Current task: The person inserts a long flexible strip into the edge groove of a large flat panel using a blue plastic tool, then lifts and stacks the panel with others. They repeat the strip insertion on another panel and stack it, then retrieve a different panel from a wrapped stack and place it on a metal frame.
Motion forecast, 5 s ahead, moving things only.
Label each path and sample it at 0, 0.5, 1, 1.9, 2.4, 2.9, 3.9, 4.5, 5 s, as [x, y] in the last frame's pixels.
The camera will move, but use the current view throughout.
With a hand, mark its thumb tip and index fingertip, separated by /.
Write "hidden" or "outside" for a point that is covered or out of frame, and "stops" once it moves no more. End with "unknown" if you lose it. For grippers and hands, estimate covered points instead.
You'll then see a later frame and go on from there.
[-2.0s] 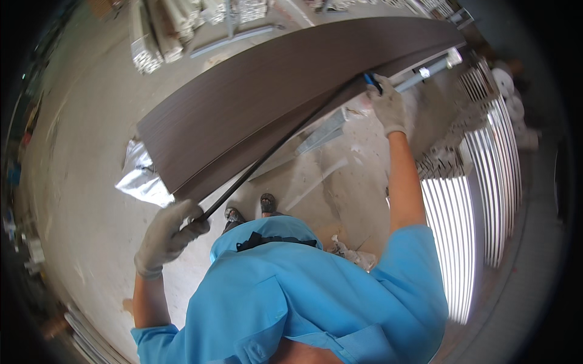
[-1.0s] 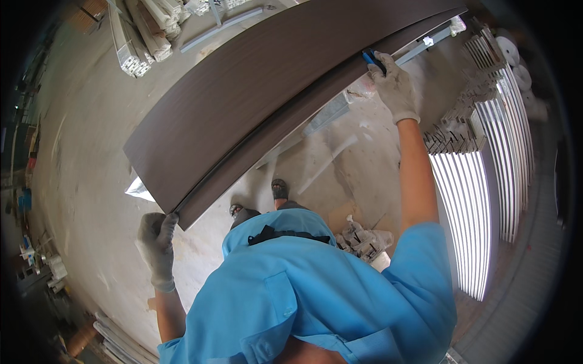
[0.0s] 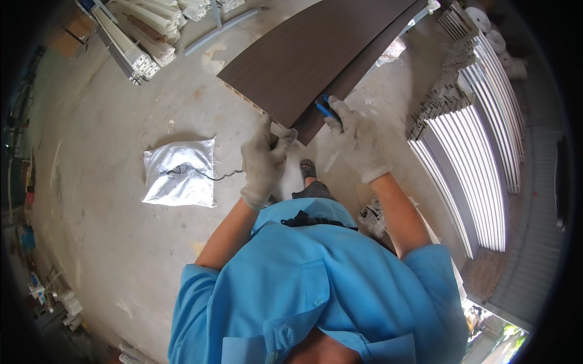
blue utility knife: [327, 109] [329, 110] [328, 103] [344, 131] [299, 190] [302, 183] [354, 169] [407, 134] [429, 102]
black rubber seal strip: [335, 80] [337, 72] [333, 75] [343, 63] stops
long black rubber cord: [208, 176] [206, 187] [206, 195] [209, 204] [209, 204] [212, 185] [163, 175] [195, 72] [316, 8]
left hand: [290, 131]/[275, 111] [284, 137]/[281, 133] [287, 140]/[283, 133] [288, 154]/[276, 136] [272, 193]/[275, 182] [267, 173]/[267, 163] [138, 155]/[141, 153] outside outside
right hand: [333, 116]/[337, 99] [329, 117]/[331, 100] [332, 112]/[336, 98] [333, 122]/[330, 108] [316, 200]/[305, 177] [306, 197]/[311, 186] [352, 175]/[361, 183] [393, 138]/[393, 138] [419, 104]/[413, 104]

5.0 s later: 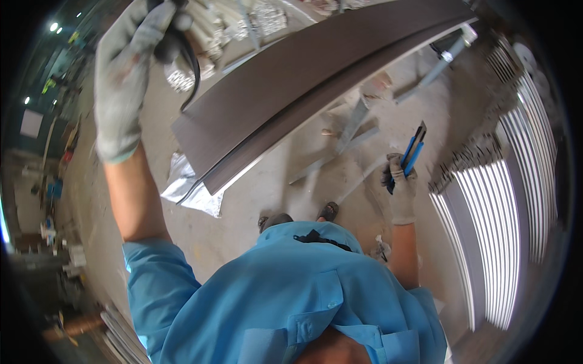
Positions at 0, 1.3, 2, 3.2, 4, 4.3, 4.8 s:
blue utility knife: [409, 157] hidden [454, 31] [501, 164] [509, 164] [515, 155] [515, 155]
long black rubber cord: [195, 77] outside hidden [299, 100] stops
left hand: [168, 7]/outside outside [328, 27]/[324, 27] [375, 56]/[369, 27] [357, 43]/[342, 20] [331, 20]/[317, 16] [330, 14]/[324, 22]

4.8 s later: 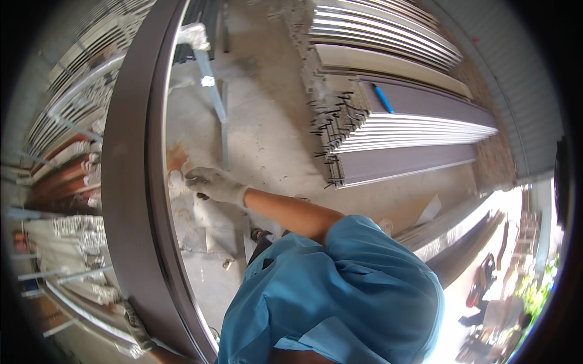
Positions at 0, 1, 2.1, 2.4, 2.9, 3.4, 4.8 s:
long dark brown panel: [135, 164] [135, 164] [135, 164] [144, 218] [201, 261] [345, 236] [471, 185]
left hand: [126, 303]/[131, 297] [215, 270]/[219, 257] [127, 270]/[130, 283] [132, 244]/[138, 257] [217, 292]/[188, 308] [365, 262]/[337, 281] [441, 254]/[408, 240]
right hand: [192, 188]/[189, 178] [116, 150]/[108, 141] [181, 60]/[179, 69] [170, 90]/[169, 102] [221, 64]/[201, 79] [301, 56]/[299, 28] unknown

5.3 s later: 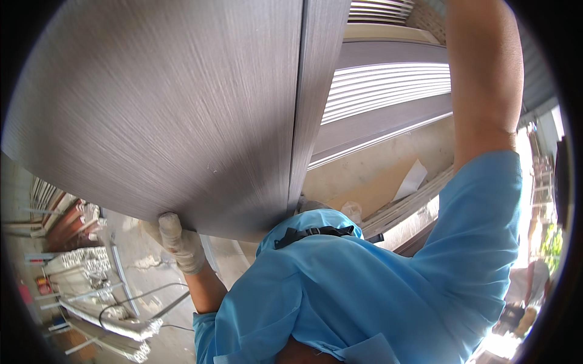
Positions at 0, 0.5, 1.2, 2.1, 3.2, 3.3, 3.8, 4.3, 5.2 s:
long dark brown panel: [200, 114] [248, 74] [311, 134] [390, 156] [409, 127] [407, 127] [398, 135] [387, 133] [382, 134]
black rubber seal strip: [298, 91] [420, 81] [429, 71] [391, 127] [399, 124] [399, 125] [388, 131] [381, 127] [376, 125]
left hand: [166, 218]/[154, 178] [202, 175]/[161, 141] [229, 209]/[120, 190] [317, 178]/[312, 175] [399, 147]/[394, 146] [397, 149]/[394, 148] [394, 147]/[394, 151] [390, 143]/[389, 145] [382, 141]/[385, 150]

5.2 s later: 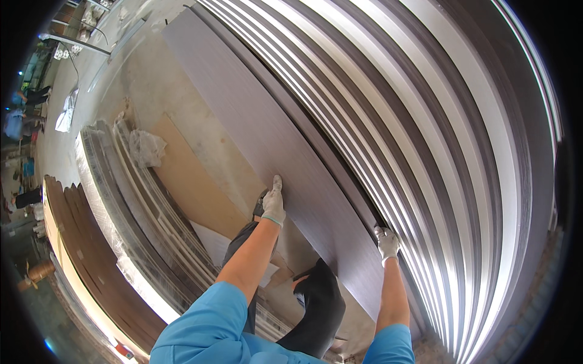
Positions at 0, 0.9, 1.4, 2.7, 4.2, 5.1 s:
long dark brown panel: [310, 182] [336, 238] [333, 220] [316, 95] stops
left hand: [276, 175]/[276, 192] [267, 168]/[268, 173] [275, 173]/[271, 178] [144, 253]/[149, 248] [57, 131]/[59, 131] [79, 67]/[84, 68]
right hand: [375, 226]/[381, 228] [360, 286]/[351, 284] [364, 278]/[381, 281] [360, 230]/[371, 230] outside outside

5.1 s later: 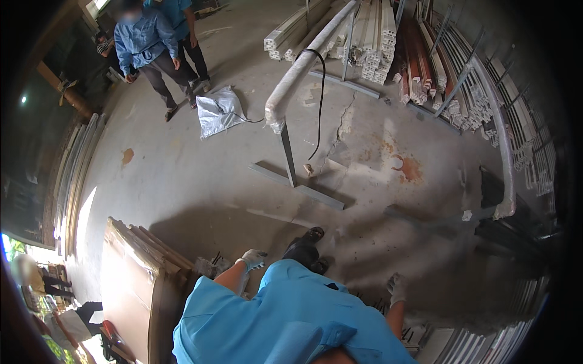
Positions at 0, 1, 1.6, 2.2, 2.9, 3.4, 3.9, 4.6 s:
blue utility knife: outside outside outside [443, 360] [505, 317] [513, 311] [520, 316] [502, 321]
left hand: [265, 259]/[267, 254] [402, 230]/[401, 230] [444, 238]/[441, 237] [484, 263]/[483, 263] [480, 235]/[476, 234] [524, 272]/[522, 271] [517, 296]/[515, 297] [494, 326]/[491, 332]
right hand: [393, 274]/[391, 275] [412, 312]/[410, 312] [365, 362]/outside [438, 358]/[437, 357] [500, 317]/[499, 317] [509, 312]/[507, 311] [517, 314]/[515, 314] [503, 316]/[498, 321]

